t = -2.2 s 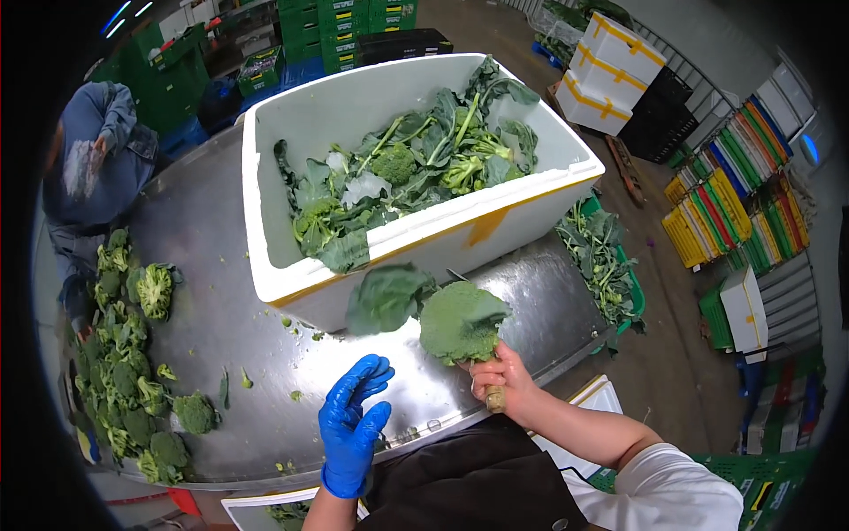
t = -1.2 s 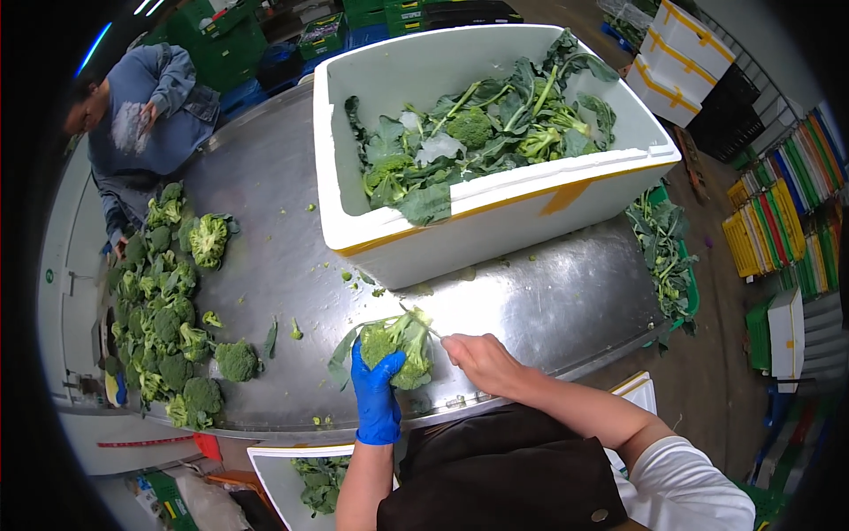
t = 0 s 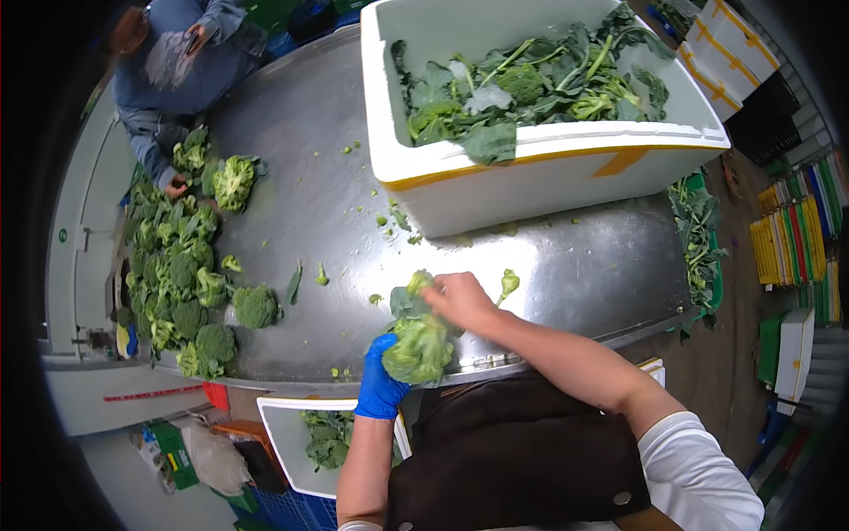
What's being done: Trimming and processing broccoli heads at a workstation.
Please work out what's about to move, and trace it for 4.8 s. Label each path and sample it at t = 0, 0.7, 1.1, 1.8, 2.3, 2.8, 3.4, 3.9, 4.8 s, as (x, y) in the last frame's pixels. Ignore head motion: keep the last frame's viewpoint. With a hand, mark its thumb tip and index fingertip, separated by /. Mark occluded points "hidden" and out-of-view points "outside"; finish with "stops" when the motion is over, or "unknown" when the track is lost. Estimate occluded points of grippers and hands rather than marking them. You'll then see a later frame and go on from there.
knife with wooden handle: (432, 288) (396, 320) (395, 271) (412, 309) (403, 288) (445, 302) (453, 299) (483, 316) (455, 338)
broccoli head: (419, 348) (406, 351) (404, 361) (383, 341) (393, 337) (395, 344) (413, 329) (441, 315) (386, 344)
left hand: (393, 339)/(405, 328) (377, 335)/(401, 321) (367, 350)/(393, 328) (378, 370)/(357, 307) (391, 351)/(360, 312) (409, 363)/(338, 317) (433, 373)/(364, 310) (425, 379)/(362, 317) (374, 355)/(366, 319)
right hand: (426, 290)/(435, 297) (399, 338)/(408, 325) (400, 280)/(411, 293) (402, 330)/(420, 350) (404, 312)/(414, 315) (426, 296)/(435, 322) (435, 312)/(421, 308) (449, 301)/(428, 319) (465, 341)/(492, 333)

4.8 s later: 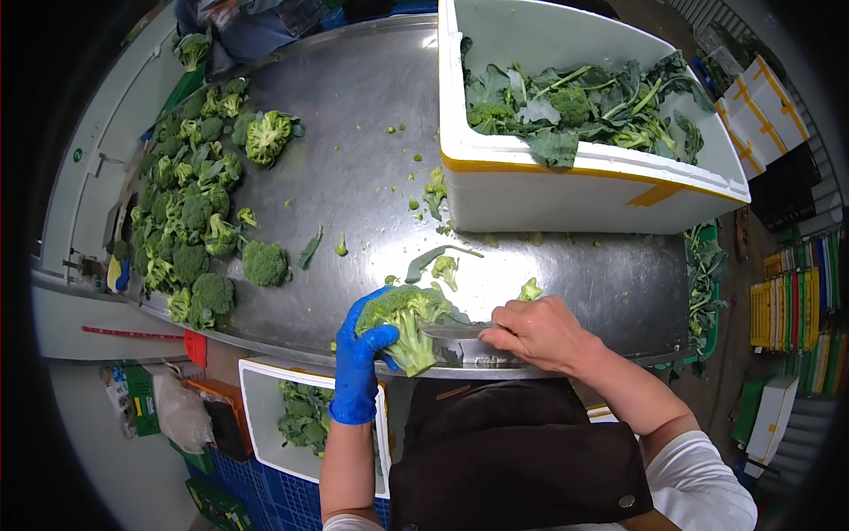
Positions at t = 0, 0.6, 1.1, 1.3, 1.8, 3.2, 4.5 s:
knife with wooden handle: (475, 329) (497, 279) (482, 280) (494, 290) (500, 304) (481, 109) (694, 89)
broccoli head: (403, 323) (401, 330) (355, 311) (261, 277) hidden hidden hidden
large broccoli head: (492, 118) (492, 118) hidden hidden hidden (489, 109) (721, 15)
left hand: (392, 331)/(386, 294) (373, 331)/(381, 302) (325, 313)/(339, 296) (246, 286)/(260, 270) (197, 212)/(209, 197) (515, 136)/(514, 139) (505, 115)/(512, 100)
right hand: (486, 333)/(510, 331) (494, 308)/(514, 311) (492, 287)/(502, 299) (487, 309)/(495, 308) (501, 324)/(509, 316) (487, 137)/(481, 125) (680, 72)/(662, 80)

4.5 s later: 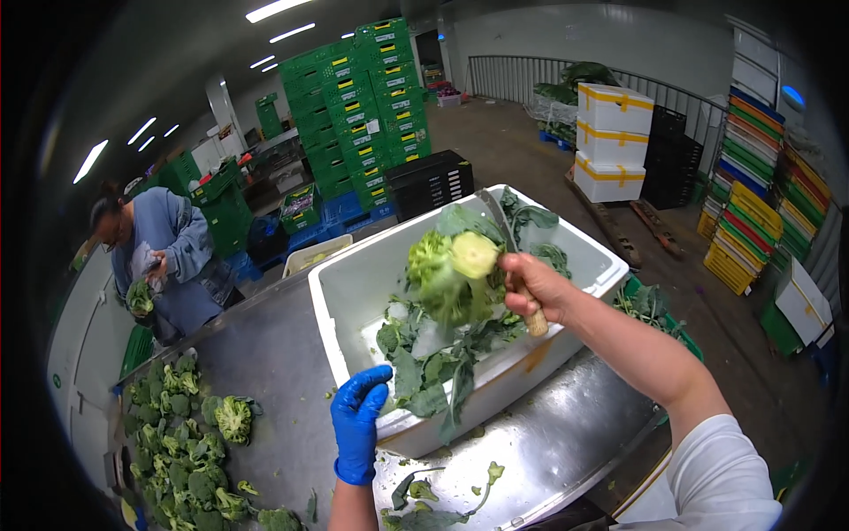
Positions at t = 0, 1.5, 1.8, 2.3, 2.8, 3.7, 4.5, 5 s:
knife with wooden handle: (513, 259) (483, 500) (498, 466) (490, 475) (502, 453) (489, 454) (487, 459) (514, 509)
large broccoli head: (451, 272) (457, 510) (447, 505) (426, 491) (455, 521) (434, 502) (465, 492) (480, 486)
left hand: (386, 392)/(386, 375) (438, 515)/(435, 496) (434, 509)/(427, 491) (426, 498)/(400, 476) (452, 526)/(437, 504) (438, 511)/(401, 481) (468, 529)/(417, 487) (493, 519)/(436, 479)
right hand: (493, 260)/(487, 270) (495, 499)/(509, 484) (505, 476)/(516, 472) (504, 477)/(508, 470) (508, 476)/(510, 460) (490, 475)/(490, 462) (490, 477)/(471, 479) (495, 468)/(471, 486)

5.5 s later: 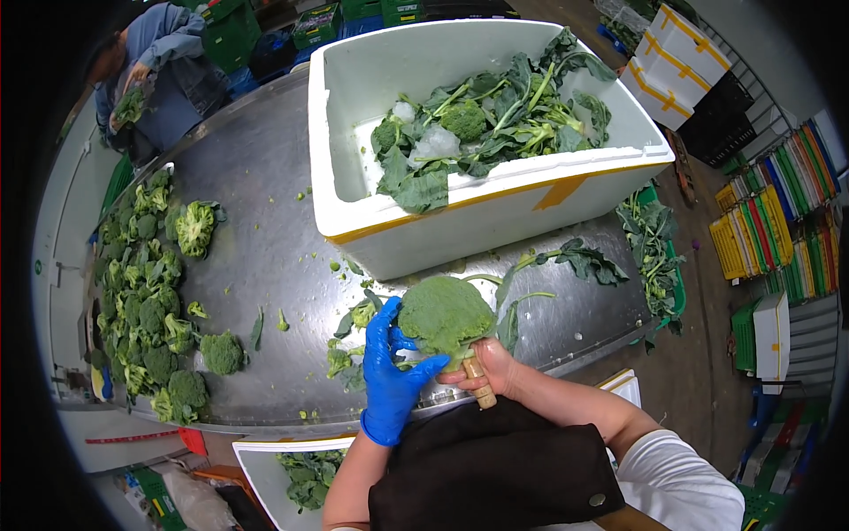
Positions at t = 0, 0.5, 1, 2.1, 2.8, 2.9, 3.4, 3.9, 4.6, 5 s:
knife with wooden handle: (474, 368) (433, 325) (395, 372) (377, 352) (378, 344) (394, 339) (481, 119) (414, 203) (491, 113) (489, 120)
large broccoli head: (444, 319) (377, 346) (299, 378) (188, 342) hidden hidden hidden hidden hidden hidden
broccoli head: hidden hidden hidden hidden (435, 183) (435, 183) (435, 183) (434, 192) (460, 143) (477, 190)
left hand: (446, 361)/(396, 304) (342, 376)/(349, 343) (274, 388)/(281, 359) (168, 363)/(179, 330) (154, 300)/(162, 288) (190, 289)/(195, 278) (322, 231)/(330, 217) (370, 222)/(380, 213) (375, 220)/(379, 210) (385, 220)/(379, 214)
right hand: (460, 323)/(433, 349) (417, 358)/(406, 327) (376, 391)/(371, 363) (371, 366)/(375, 356) (391, 359)/(383, 351) (413, 354)/(398, 341) (494, 139)/(489, 130) (439, 223)/(451, 194) (480, 132)/(487, 119) (500, 184)/(480, 169)

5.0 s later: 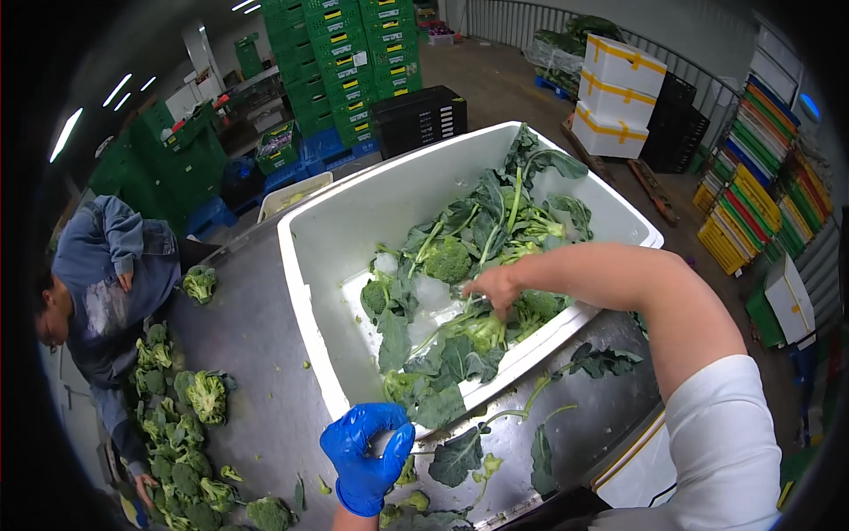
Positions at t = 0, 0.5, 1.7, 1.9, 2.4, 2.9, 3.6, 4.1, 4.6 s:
knife with wooden handle: (474, 266) (473, 272) (508, 457) (518, 451) (482, 490) (484, 515) (483, 479) (453, 506) (470, 494)
broccoli head: (478, 328) (453, 311) (464, 490) (431, 508) (437, 515) (415, 528) (398, 522) (384, 529) (431, 512)
left hand: (408, 427)/(400, 422) (385, 418)/(389, 419) (436, 507)/(440, 480) (422, 524)/(413, 484) outside/(413, 486) outside/(392, 492) outside/(367, 505) outside/(360, 496) (406, 509)/(412, 486)
right hand: (499, 316)/(474, 303) (473, 300)/(479, 290) (512, 472)/(516, 465) (513, 459)/(522, 458) (492, 504)/(500, 492) (495, 517)/(514, 499) (464, 490)/(484, 491) (436, 523)/(421, 504) (469, 506)/(475, 497)

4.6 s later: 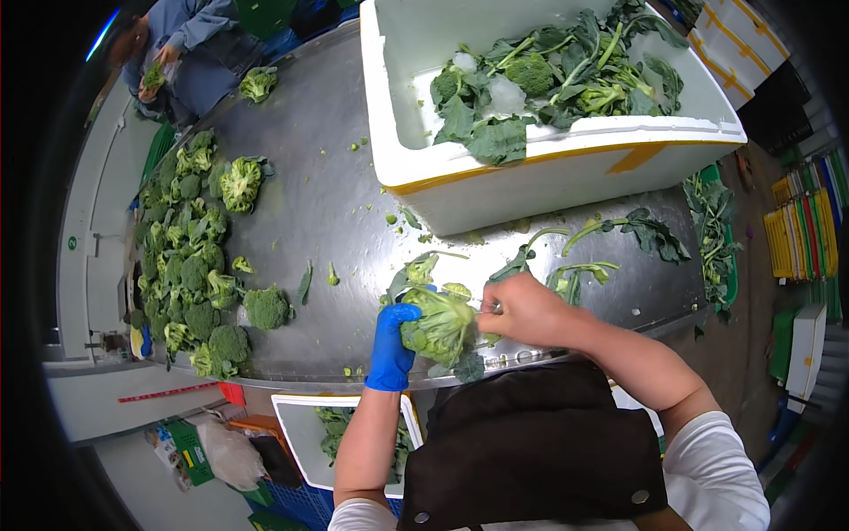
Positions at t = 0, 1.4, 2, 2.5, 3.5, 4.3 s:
knife with wooden handle: (488, 308) (489, 289) (467, 292) (437, 277) (565, 53) (455, 167)
broccoli head: (436, 325) (464, 301) (441, 302) (253, 308) hidden hidden
left hand: (412, 312)/(427, 290) (347, 319)/(425, 309) (354, 345)/(375, 306) (230, 323)/(241, 299) (437, 185)/(446, 159) (443, 197)/(460, 172)
right hand: (483, 321)/(491, 315) (479, 285)/(461, 296) (457, 292)/(442, 304) (428, 315)/(428, 300) (558, 71)/(567, 71) (459, 199)/(474, 179)

